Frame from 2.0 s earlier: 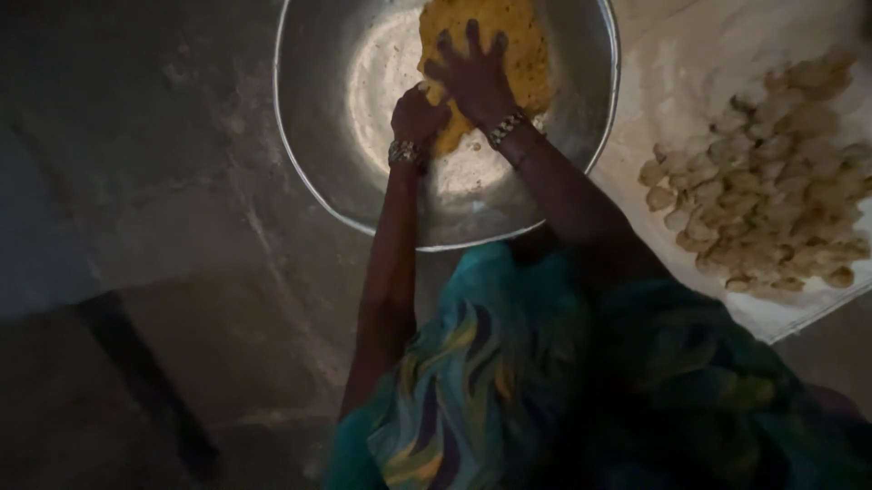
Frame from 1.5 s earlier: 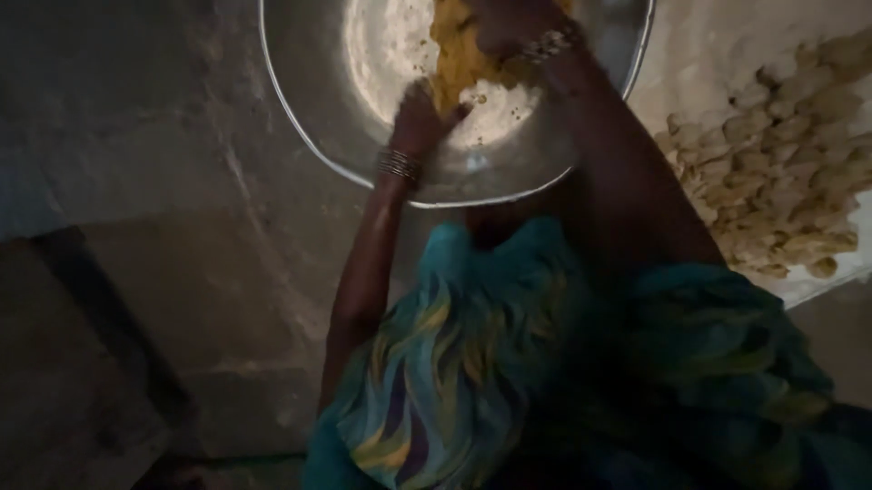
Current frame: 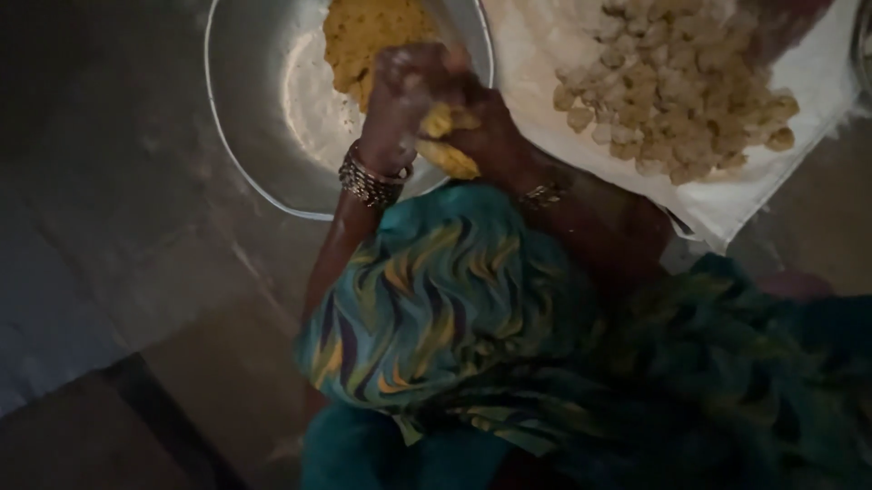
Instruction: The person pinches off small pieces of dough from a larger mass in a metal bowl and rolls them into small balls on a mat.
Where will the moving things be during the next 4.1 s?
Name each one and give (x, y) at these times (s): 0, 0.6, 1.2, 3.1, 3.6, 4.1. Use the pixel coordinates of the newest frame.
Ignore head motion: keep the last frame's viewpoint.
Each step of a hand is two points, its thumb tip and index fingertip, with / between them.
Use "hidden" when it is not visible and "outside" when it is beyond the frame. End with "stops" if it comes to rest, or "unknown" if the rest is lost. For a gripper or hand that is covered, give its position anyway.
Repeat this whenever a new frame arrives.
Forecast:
log of yellow dough: (443, 136) (648, 13) (571, 53) hidden outside outside
pile of small floured dough pieces: (674, 88) (674, 88) (674, 88) (674, 88) (658, 82) (651, 106)
left hand: (443, 90)/(456, 69) (446, 70)/(451, 1) (444, 64)/(465, 41) unknown
right hand: (428, 136)/(428, 99) (482, 85)/(469, 83) (460, 123)/(445, 116) (755, 192)/(765, 125) (626, 190)/(631, 156) (734, 78)/(764, 46)

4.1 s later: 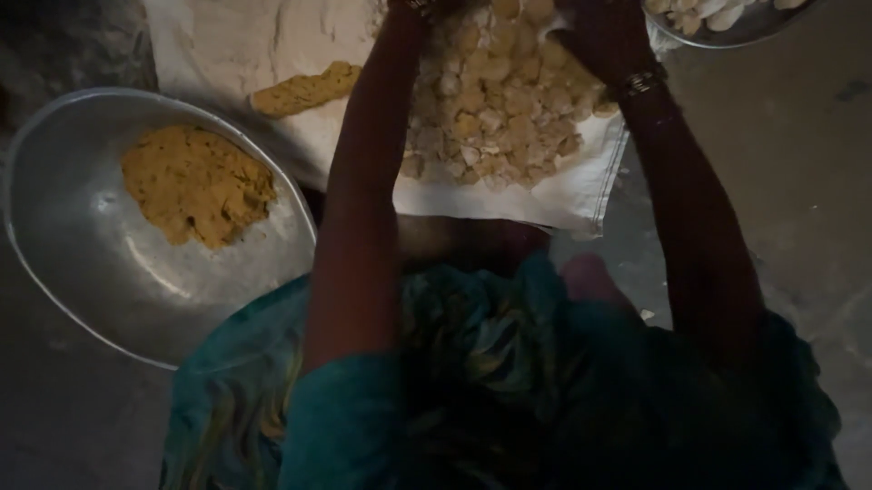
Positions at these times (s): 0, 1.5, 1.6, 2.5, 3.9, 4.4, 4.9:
log of yellow dough: (305, 91) (305, 91) (305, 91) (305, 91) (264, 146) hidden hidden
pile of small floured dough pieces: (497, 98) hidden (493, 112) (515, 82) (462, 27) stops

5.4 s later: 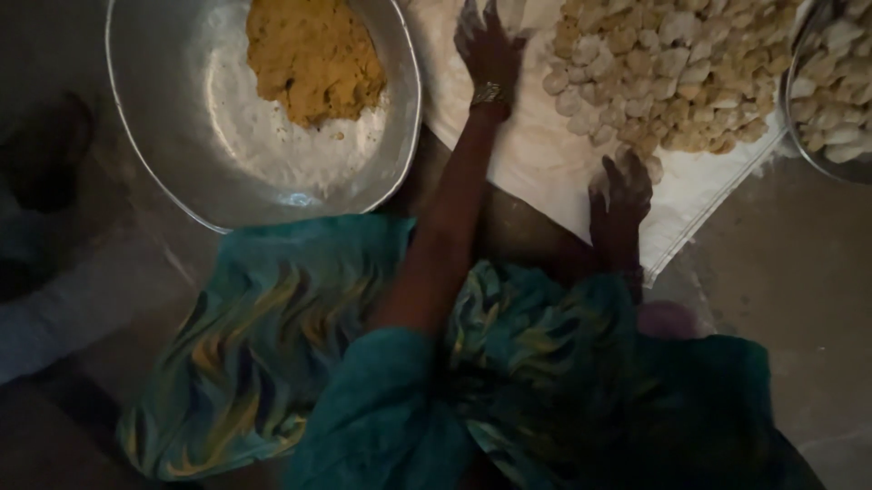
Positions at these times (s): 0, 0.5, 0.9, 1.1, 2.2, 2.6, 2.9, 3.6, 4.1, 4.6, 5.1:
log of yellow dough: hidden (541, 124) (589, 73) (553, 68) (521, 173) (572, 149) (581, 158) (609, 167) (635, 184) (669, 165) (667, 175)
left hand: (525, 34)/(488, 4) (549, 88)/(558, 89) (593, 100)/(597, 95) (568, 51)/(575, 40) (520, 18)/(539, 12) (507, 28)/(528, 8) outside (512, 5)/outside (545, 26)/(578, 83) (601, 71)/(630, 99) (606, 97)/(648, 89)
right hand: (593, 189)/(606, 160) (562, 141)/(574, 107) (577, 114)/(621, 89) (554, 100)/(580, 85) (523, 193)/(540, 214) (570, 203)/(573, 199) (565, 215)/(570, 183) (583, 199)/(593, 170) (577, 195)/(599, 170) (543, 190)/(570, 142) (543, 172)/(557, 150)

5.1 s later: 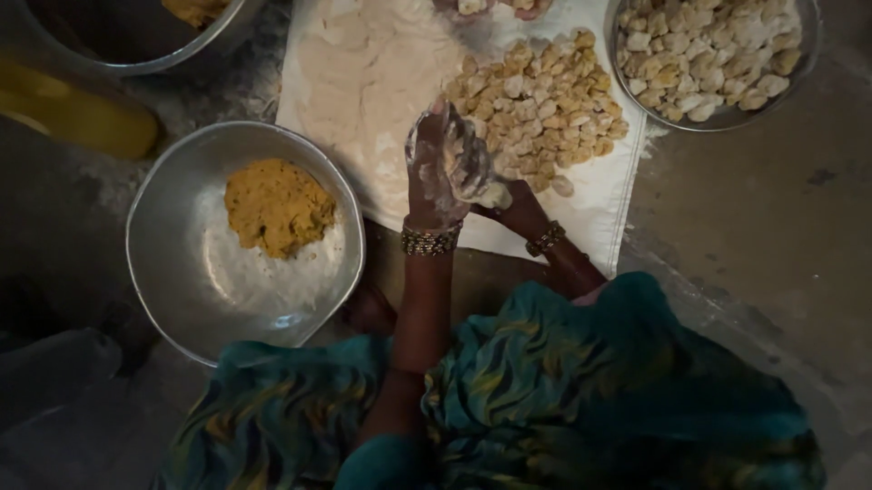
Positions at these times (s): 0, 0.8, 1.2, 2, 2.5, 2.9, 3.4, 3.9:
log of yellow dough: (474, 170) (506, 162) (538, 186) (538, 207) (540, 198) (531, 205) (528, 207) (546, 214)
left hand: (424, 142)/(455, 127) (469, 141)/(495, 121) (515, 185)/(505, 165) (517, 214)/(520, 184) (527, 211)/(520, 188) (528, 214)/(524, 191) (521, 210)/(516, 189) (530, 211)/(526, 185)
right hand: (476, 208)/(481, 188) (505, 210)/(520, 167) (528, 205)/(553, 170) (566, 201)/(575, 190) (541, 202)/(551, 172) (527, 210)/(544, 193) (544, 208)/(545, 197) (534, 198)/(530, 175)

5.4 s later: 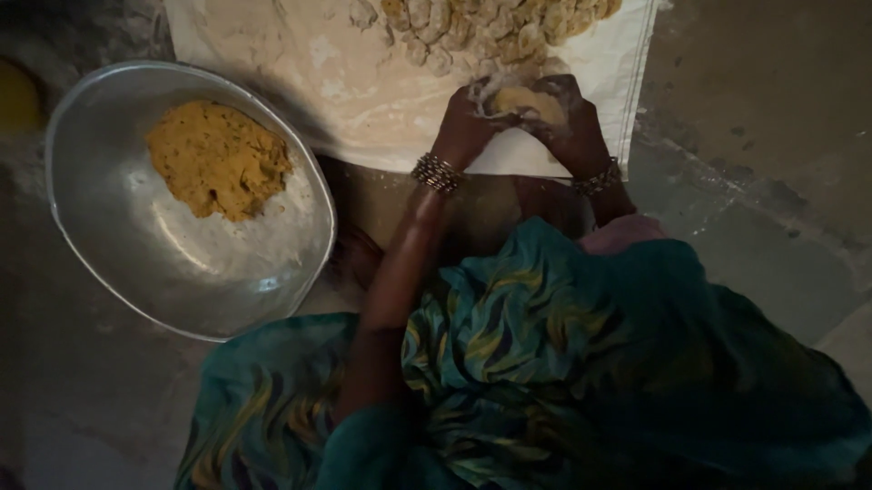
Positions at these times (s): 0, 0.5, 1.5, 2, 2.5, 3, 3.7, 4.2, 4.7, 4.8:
log of yellow dough: (526, 103) (521, 110) (514, 88) (518, 93) (572, 121) (528, 90) (569, 116) (531, 88) (530, 96) (565, 90)
left hand: (522, 116)/(500, 75) (520, 119)/(514, 102) (509, 108)/(491, 61) (515, 107)/(488, 77) (521, 123)/(509, 58) (520, 111)/(493, 58) (519, 120)/(495, 53) (526, 105)/(502, 57) (521, 109)/(507, 81) (518, 113)/(513, 81)
right hand: (519, 122)/(541, 83) (541, 120)/(537, 104) (511, 102)/(513, 72) (531, 102)/(529, 81) (585, 68)/(568, 51) (521, 108)/(535, 75) (576, 73)/(574, 50) (518, 104)/(537, 68) (539, 105)/(539, 84) (555, 96)/(561, 76)

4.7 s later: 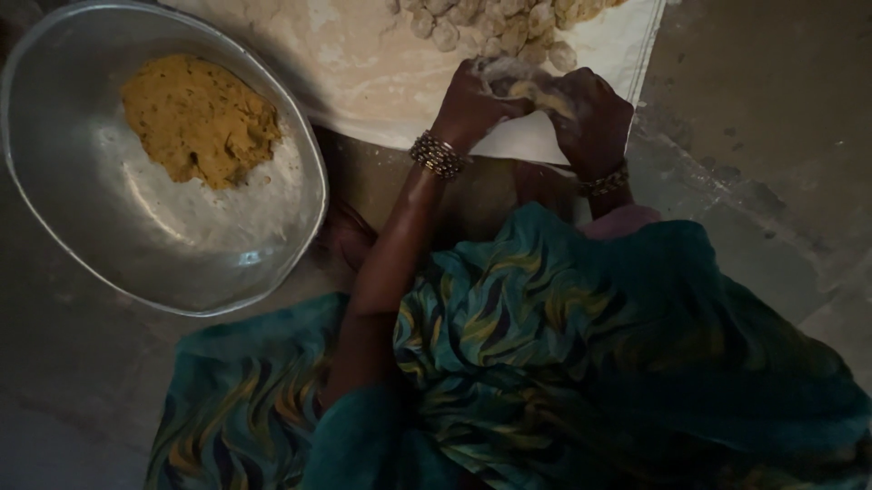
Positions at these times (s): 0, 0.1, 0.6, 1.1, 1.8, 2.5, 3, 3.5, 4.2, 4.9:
log of yellow dough: (541, 95) (577, 92) (571, 112) (564, 89) (618, 69) (551, 81) (601, 93) (612, 78) (568, 91) (551, 89)
left hand: (530, 107)/(518, 77) (527, 111)/(524, 78) (543, 109)/(540, 67) (555, 100)/(542, 63) (511, 94)/(513, 56) (518, 65)/(509, 23) (426, 28)/(412, 7) (395, 22)/(398, 10) (545, 101)/(550, 60) (554, 100)/(548, 63)
right hand: (550, 105)/(552, 83) (566, 97)/(574, 77) (573, 96)/(569, 69) (554, 95)/(571, 70) (612, 71)/(624, 37) (539, 98)/(550, 86) (594, 85)/(595, 58) (603, 96)/(601, 70) (553, 113)/(580, 69) (557, 97)/(571, 82)

